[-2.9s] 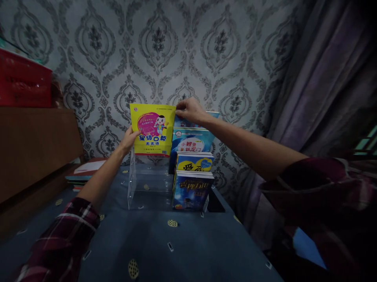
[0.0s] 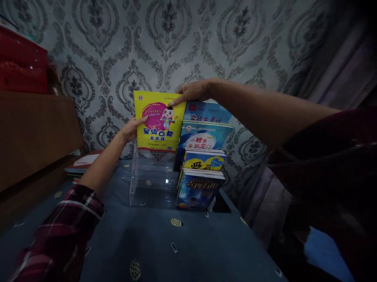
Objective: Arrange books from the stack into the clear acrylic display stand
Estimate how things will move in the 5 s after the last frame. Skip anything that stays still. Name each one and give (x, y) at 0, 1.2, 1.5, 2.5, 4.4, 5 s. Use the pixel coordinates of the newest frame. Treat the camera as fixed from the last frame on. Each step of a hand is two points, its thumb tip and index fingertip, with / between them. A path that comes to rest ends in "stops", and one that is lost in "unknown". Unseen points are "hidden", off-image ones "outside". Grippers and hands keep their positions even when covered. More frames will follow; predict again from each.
reddish-brown and white picture book: (85, 161) (85, 161) (89, 159) (90, 165) (91, 199) (93, 211)
left hand: (149, 117)/(152, 116) (96, 175)/(97, 172) (96, 173)/(91, 163) (89, 177)/(93, 174) (82, 188)/(75, 178) (87, 195)/(84, 188)
right hand: (169, 107)/(174, 101) (140, 260)/(137, 263) (136, 257)/(135, 267) (139, 256)/(135, 267) unknown

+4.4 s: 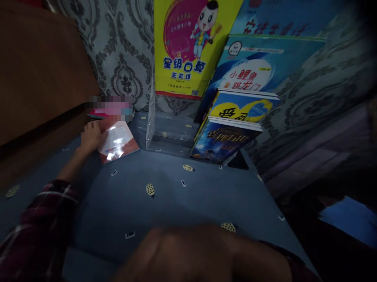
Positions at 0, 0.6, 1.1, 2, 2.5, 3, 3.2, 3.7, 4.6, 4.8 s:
reddish-brown and white picture book: (115, 141) (118, 151) (124, 159) (151, 178) (168, 185) (170, 184) (171, 184) stops
left hand: (106, 132)/(100, 124) (112, 139)/(109, 134) (115, 150)/(109, 148) (130, 175)/(121, 168) (146, 179)/(137, 179) (145, 178)/(151, 168) (151, 178)/(158, 171) (169, 182)/(178, 175) (183, 182)/(195, 176) (183, 182)/(197, 175)

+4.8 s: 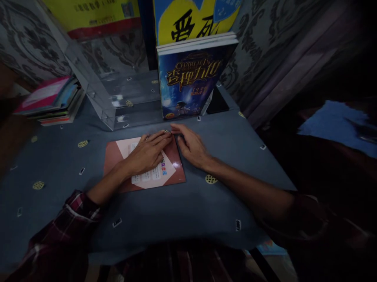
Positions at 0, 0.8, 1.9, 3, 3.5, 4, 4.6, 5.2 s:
reddish-brown and white picture book: (144, 161) (144, 161) (141, 163) (143, 173) (140, 168) stops
left hand: (161, 151)/(174, 138) (168, 173)/(184, 171) (167, 190)/(181, 188) (144, 184)/(144, 168) (142, 168)/(142, 154) (144, 159)/(140, 146) (136, 147)/(133, 135) (157, 144)/(161, 131)
right hand: (179, 138)/(166, 126) (177, 140)/(166, 133) (173, 149)/(165, 141) (182, 194)/(175, 193) (168, 190)/(159, 189) (164, 161)/(155, 160) (163, 144)/(153, 131) (167, 142)/(157, 121)

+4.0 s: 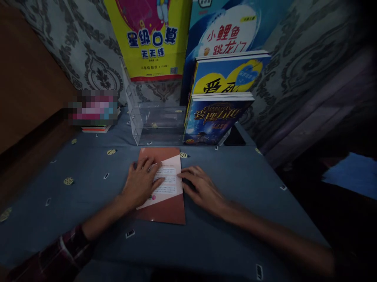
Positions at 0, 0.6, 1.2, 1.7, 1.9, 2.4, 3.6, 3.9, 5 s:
left hand: (161, 175)/(159, 163) (156, 162)/(154, 152) (176, 164)/(181, 153) (176, 164)/(180, 153) (176, 163)/(180, 154) (177, 181)/(183, 174) (177, 224)/(185, 208) (177, 223)/(185, 212) (177, 209)/(186, 202)
right hand: (182, 182)/(173, 178) (182, 165)/(174, 151) (185, 164)/(180, 144) (186, 160)/(178, 143) (186, 158)/(176, 144) (181, 161)/(176, 148) (175, 165)/(173, 154) (177, 176)/(173, 165) (179, 189)/(172, 177)

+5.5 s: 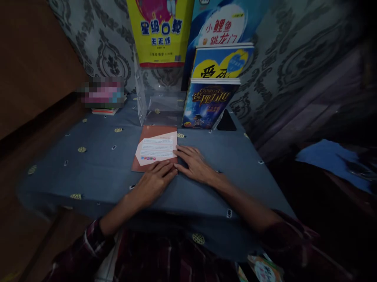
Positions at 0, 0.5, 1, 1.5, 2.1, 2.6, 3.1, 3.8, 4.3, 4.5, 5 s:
reddish-brown and white picture book: (157, 148) (157, 149) (158, 148) (158, 149) (157, 150) (157, 149) (157, 143) (161, 145) (156, 155) (153, 157) (151, 156)
left hand: (168, 178)/(178, 171) (149, 181)/(159, 173) (140, 163)/(140, 155) (149, 141)/(149, 135) (150, 137)/(149, 132) (154, 133)/(146, 131) (158, 124)/(152, 120) (155, 162)/(168, 162) (140, 165)/(151, 166) (130, 162)/(140, 161) (140, 139)/(143, 135)
right hand: (174, 164)/(171, 153) (171, 173)/(171, 151) (171, 173)/(171, 152) (169, 152)/(169, 137) (165, 155)/(169, 135) (165, 161)/(168, 141) (166, 161)/(166, 141) (180, 137)/(181, 137) (181, 161)/(182, 156) (173, 177)/(175, 170) (174, 154)/(169, 154)

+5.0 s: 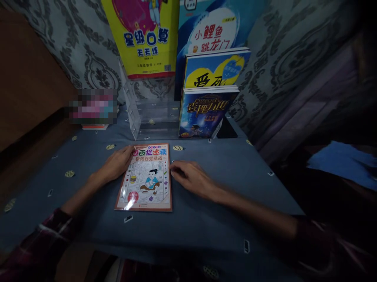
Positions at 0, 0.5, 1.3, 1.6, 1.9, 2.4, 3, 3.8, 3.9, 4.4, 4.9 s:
reddish-brown and white picture book: (147, 175) (146, 177) (134, 174) (132, 174) (133, 173) (133, 174) (133, 173) (134, 181) (134, 180) (138, 167) (139, 174)
left hand: (133, 156)/(136, 151) (146, 155)/(156, 150) (165, 163)/(164, 157) (162, 160)/(160, 158) (162, 159)/(158, 159) (162, 158)/(158, 161) (139, 162)/(141, 156) (150, 181)/(146, 169) (151, 185)/(147, 170) (152, 172)/(149, 161) (144, 191)/(146, 174)
right hand: (172, 172)/(167, 173) (167, 169)/(160, 163) (161, 197)/(152, 198) (176, 153)/(168, 146) (176, 153)/(169, 143) (177, 154)/(170, 141) (169, 161)/(157, 149) (167, 165)/(157, 153) (166, 165)/(157, 154) (160, 154)/(155, 146) (159, 164)/(155, 153)

